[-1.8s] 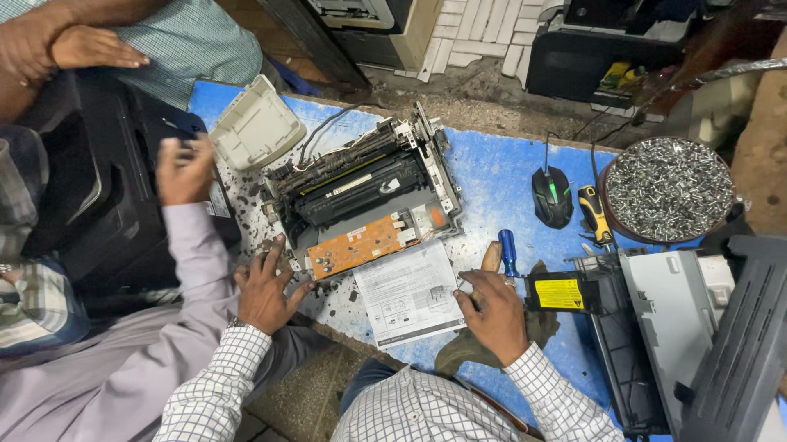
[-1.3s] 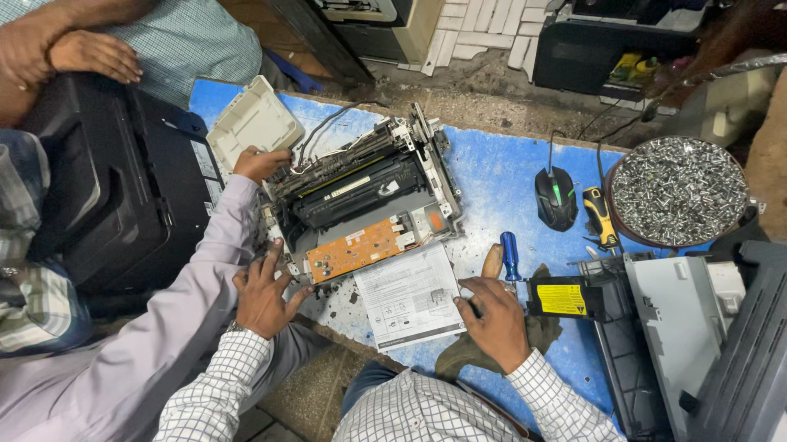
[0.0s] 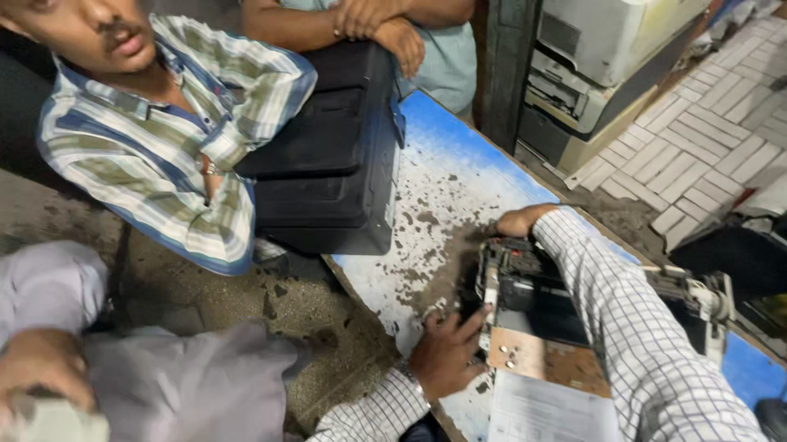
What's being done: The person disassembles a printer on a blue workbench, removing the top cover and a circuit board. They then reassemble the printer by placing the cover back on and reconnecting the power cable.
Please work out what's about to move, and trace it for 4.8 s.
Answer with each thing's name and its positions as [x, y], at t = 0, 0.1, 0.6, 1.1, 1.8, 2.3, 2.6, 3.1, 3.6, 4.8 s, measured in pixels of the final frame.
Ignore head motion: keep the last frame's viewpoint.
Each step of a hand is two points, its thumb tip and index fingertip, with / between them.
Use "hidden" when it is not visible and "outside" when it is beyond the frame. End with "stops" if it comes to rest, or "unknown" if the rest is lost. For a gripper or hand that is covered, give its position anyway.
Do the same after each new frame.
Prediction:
open printer chassis: [590, 313] [587, 312] [572, 303] [554, 315] [563, 312] stops
left hand: [489, 372]/[478, 339] [481, 368]/[471, 341] [469, 353]/[462, 334] [460, 364]/[452, 336] [467, 360]/[459, 326] [463, 350]/[451, 321] stops
right hand: [485, 229]/[500, 236] [488, 233]/[496, 239] [485, 228]/[490, 228] [664, 306]/[672, 298] [600, 436]/[661, 424] outside outside outside outside outside

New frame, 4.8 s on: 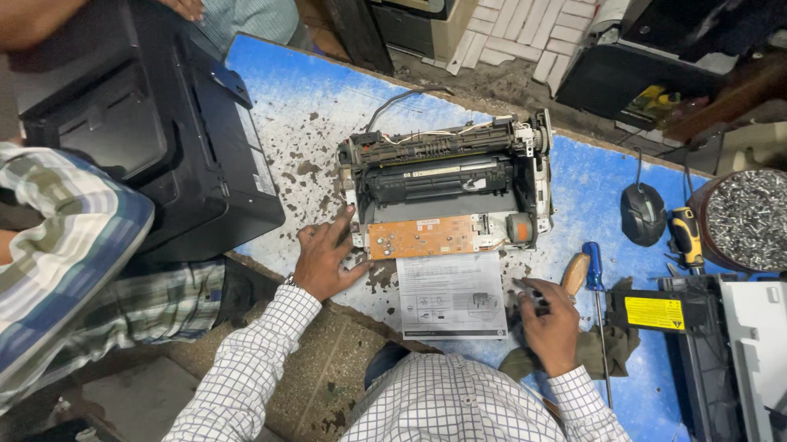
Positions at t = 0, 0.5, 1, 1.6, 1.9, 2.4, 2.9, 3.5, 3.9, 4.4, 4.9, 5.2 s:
open printer chassis: [445, 187] [445, 187] [445, 187] [445, 187] [445, 187] [458, 171] [436, 187] [469, 204] [460, 191] [467, 183] [475, 189] [478, 183]
printed paper sheet: [451, 295] [451, 295] [451, 295] [451, 295] [451, 295] [469, 286] [464, 302] hidden hidden hidden hidden hidden
black power cable: [391, 102] [391, 102] [391, 102] [391, 102] [391, 102] [391, 104] [366, 111] [362, 115] [373, 115] [382, 112] [390, 109] [397, 107]
left hand: [368, 267]/[349, 246] [367, 266]/[351, 244] [369, 264]/[350, 245] [371, 269]/[353, 247] [351, 264]/[341, 235] [361, 126]/[367, 142] [336, 155]/[344, 153] [343, 156]/[346, 152] [352, 144]/[356, 141] [357, 140]/[364, 137] [341, 119]/[365, 122] [356, 130]/[370, 119]
right hand: [524, 295]/[529, 281] [519, 293]/[523, 279] [507, 315]/[514, 292] [496, 325]/[503, 305] [414, 309]/[421, 285] [337, 263]/[355, 261] [368, 282]/[375, 291] [487, 290]/[493, 306] [467, 237]/[479, 208] [459, 220]/[477, 199] [460, 233]/[490, 200] [454, 231]/[489, 197]

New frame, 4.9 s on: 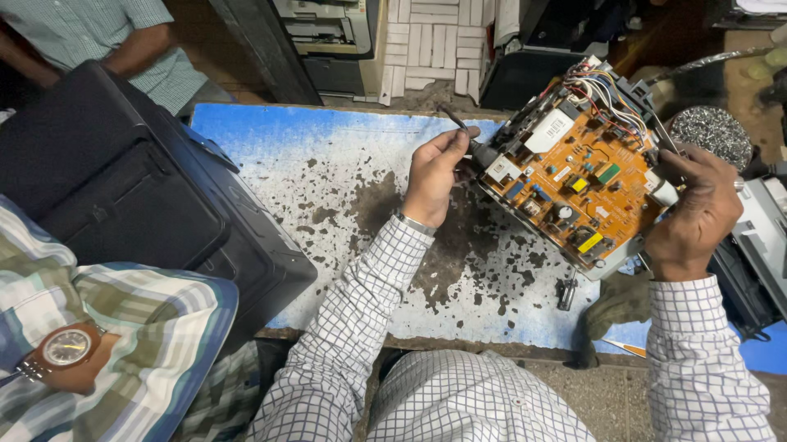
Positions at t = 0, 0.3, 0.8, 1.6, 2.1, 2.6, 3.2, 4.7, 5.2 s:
open printer chassis: [580, 169] [580, 164] [581, 166] [595, 166] [589, 166] [551, 199] [505, 218] [487, 203] [485, 216]
printed paper sheet: hidden hidden hidden hidden hidden hidden [593, 269] [571, 251] [571, 251]
black power cable: [460, 125] [462, 123] [448, 133] [448, 121] [443, 115] [423, 135] [406, 180] [388, 120] [388, 120]
small black plastic part: [567, 293] [567, 293] [567, 293] [567, 293] [567, 293] [567, 293] hidden [620, 424] [530, 312]
left hand: [463, 134]/[479, 133] [469, 143]/[480, 130] [472, 145]/[475, 136] [512, 172]/[513, 139] [511, 176]/[513, 142] [444, 215]/[456, 188] [396, 284]/[405, 267] [508, 315]/[507, 317] [502, 319]/[498, 326]
right hand: [701, 178]/[663, 158] [698, 178]/[667, 154] [698, 176]/[663, 157] [732, 184]/[677, 151] [738, 187]/[678, 152] [599, 242]/[596, 228] [515, 318]/[506, 315] [628, 438]/[630, 423] [542, 329]/[546, 320]

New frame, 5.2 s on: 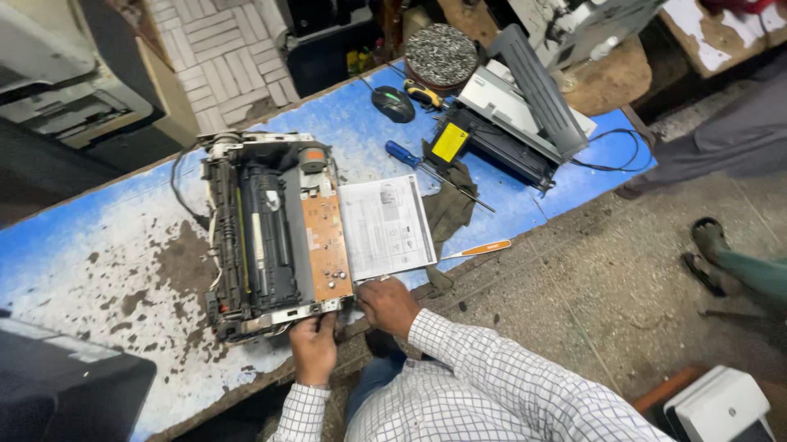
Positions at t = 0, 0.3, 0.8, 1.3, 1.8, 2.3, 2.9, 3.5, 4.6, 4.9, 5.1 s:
open printer chassis: [273, 236] [263, 232] [292, 214] stops
dark gray plastic tray cover: [502, 150] [502, 150] [502, 150] [499, 129] [525, 114] [548, 114] [596, 97] [555, 126] [654, 245] [662, 219] [674, 205]
dark gray slotted cover: [541, 92] [541, 92] [536, 87] [545, 76] [534, 65] [550, 65] [566, 36] [555, 76] [688, 185] [709, 163] [727, 146]
light gray panel: [502, 104] [502, 104] [502, 104] [504, 93] [505, 84] [514, 69] [557, 54] [531, 102] [637, 184] [660, 156] [674, 140]
beige metal plate: hidden hidden hidden hidden hidden hidden [525, 62] hidden [574, 126] [565, 156] [551, 153]
black module with yellow label: [449, 141] [449, 141] [449, 141] [469, 126] [397, 134] [422, 148] stops
olive green rag: [450, 206] [450, 206] [450, 206] [450, 206] [450, 206] [448, 189] [447, 193] [461, 159] [470, 135] stops
left hand: [333, 314]/[337, 321] [321, 309]/[327, 324] [375, 304]/[371, 305] [483, 154]/[450, 110] [419, 152]/[382, 123] [478, 182]/[458, 158] [427, 179]/[424, 175] [466, 158]/[458, 152] [535, 132]/[538, 126] [510, 177]/[513, 165] [490, 178]/[498, 155]
right hand: [361, 305]/[360, 295] [358, 293]/[358, 285] [553, 141]/[584, 104] [524, 171]/[534, 110] [560, 119]/[559, 104] [583, 114]/[589, 98] [659, 53]/[612, 69] [591, 117]/[588, 104] [694, 266]/[703, 256] [704, 247]/[719, 238] [718, 236]/[732, 229]

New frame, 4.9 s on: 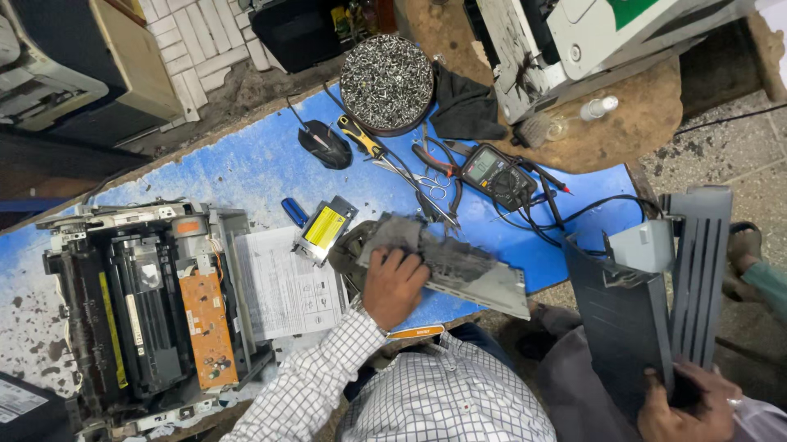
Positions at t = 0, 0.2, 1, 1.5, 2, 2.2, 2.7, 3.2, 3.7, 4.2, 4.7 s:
dark gray plastic tray cover: [621, 325] [633, 324] [627, 330] [635, 343] [630, 325] [623, 330] [582, 308] [549, 304] [455, 254] [416, 241] [335, 294]
dark gray slotted cover: [698, 276] [725, 274] [725, 289] [730, 312] [724, 285] [708, 281] [653, 260] [603, 252] [474, 222] [455, 196] [454, 190]
light gray panel: [642, 248] [661, 245] [662, 257] [665, 283] [663, 257] [648, 256] [593, 246] [545, 253] [443, 203] [425, 211] [431, 220]
beige metal plate: [480, 282] [466, 270] [439, 257] [450, 261] [450, 261] [450, 261] [450, 261] [410, 265] [369, 320] stops
gray stained rag: [424, 249] [447, 257] [447, 256] [494, 273] [494, 273] [494, 273] [410, 256] [385, 237] stops
black cloth: [465, 107] [465, 107] [465, 107] [472, 104] [376, 2] [448, 41] [435, 51] stops
left hand: [421, 281]/[424, 269] [398, 277]/[410, 252] [393, 270]/[403, 252] [469, 121]/[482, 101] outside [449, 111]/[447, 64] [375, 210]/[370, 198] [453, 255]/[454, 205] [420, 228]/[434, 215] [380, 230]/[393, 214] [294, 299]/[302, 272]
right hand: [655, 377]/[674, 375] [668, 382]/[686, 384] [662, 390]/[682, 390] [674, 386]/[696, 382] [655, 375]/[681, 362] [656, 369]/[681, 364] [621, 353]/[639, 348] [591, 330]/[605, 319] [499, 268]/[500, 253] [473, 231]/[476, 213] [474, 217]/[497, 174]

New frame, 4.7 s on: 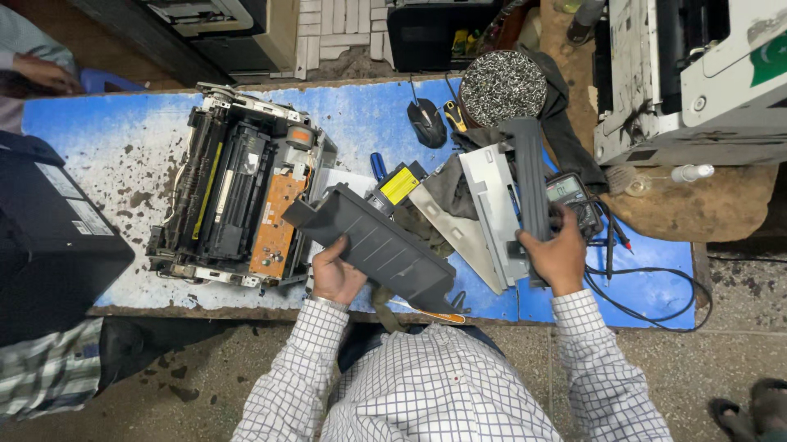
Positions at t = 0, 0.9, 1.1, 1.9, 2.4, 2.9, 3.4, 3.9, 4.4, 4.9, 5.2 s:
dark gray plastic tray cover: [375, 249] [218, 311] [222, 314] [228, 314] [219, 318] [257, 299] [328, 272] [441, 201] [446, 201] [430, 213] [430, 213]
dark gray slotted cover: [530, 184] [565, 252] [565, 252] [565, 252] [565, 252] [565, 252] [565, 252] [565, 252] [565, 252] hidden hidden
light gray panel: [494, 209] [498, 205] [500, 180] [588, 168] [556, 214] stops
beige metal plate: [455, 233] [404, 224] [432, 205] [508, 184] [508, 218] hidden hidden hidden hidden hidden hidden
olive green rag: [421, 227] [421, 227] [421, 227] [421, 227] [410, 244] [559, 161] [560, 170] stops
gray stained rag: [455, 184] [449, 183] [471, 158] [523, 143] [515, 142] stops
left hand: [342, 237]/[356, 220] [160, 322]/[177, 282] [170, 325]/[183, 288] [187, 324]/[190, 289] [181, 322]/[180, 290] [216, 303]/[222, 270] [297, 265]/[301, 247] [427, 175]/[429, 174] [446, 206]/[413, 177] [243, 331]/[242, 325] [223, 317]/[223, 301]
right hand: [521, 235]/[557, 206] [449, 257]/[454, 243] [471, 242]/[481, 228] [539, 219]/[546, 209] [422, 240]/[419, 227] [557, 186]/[567, 166] [403, 227]/[410, 220] [508, 259]/[520, 261] [514, 278]/[523, 267] [407, 259]/[408, 251] [303, 294]/[304, 286]

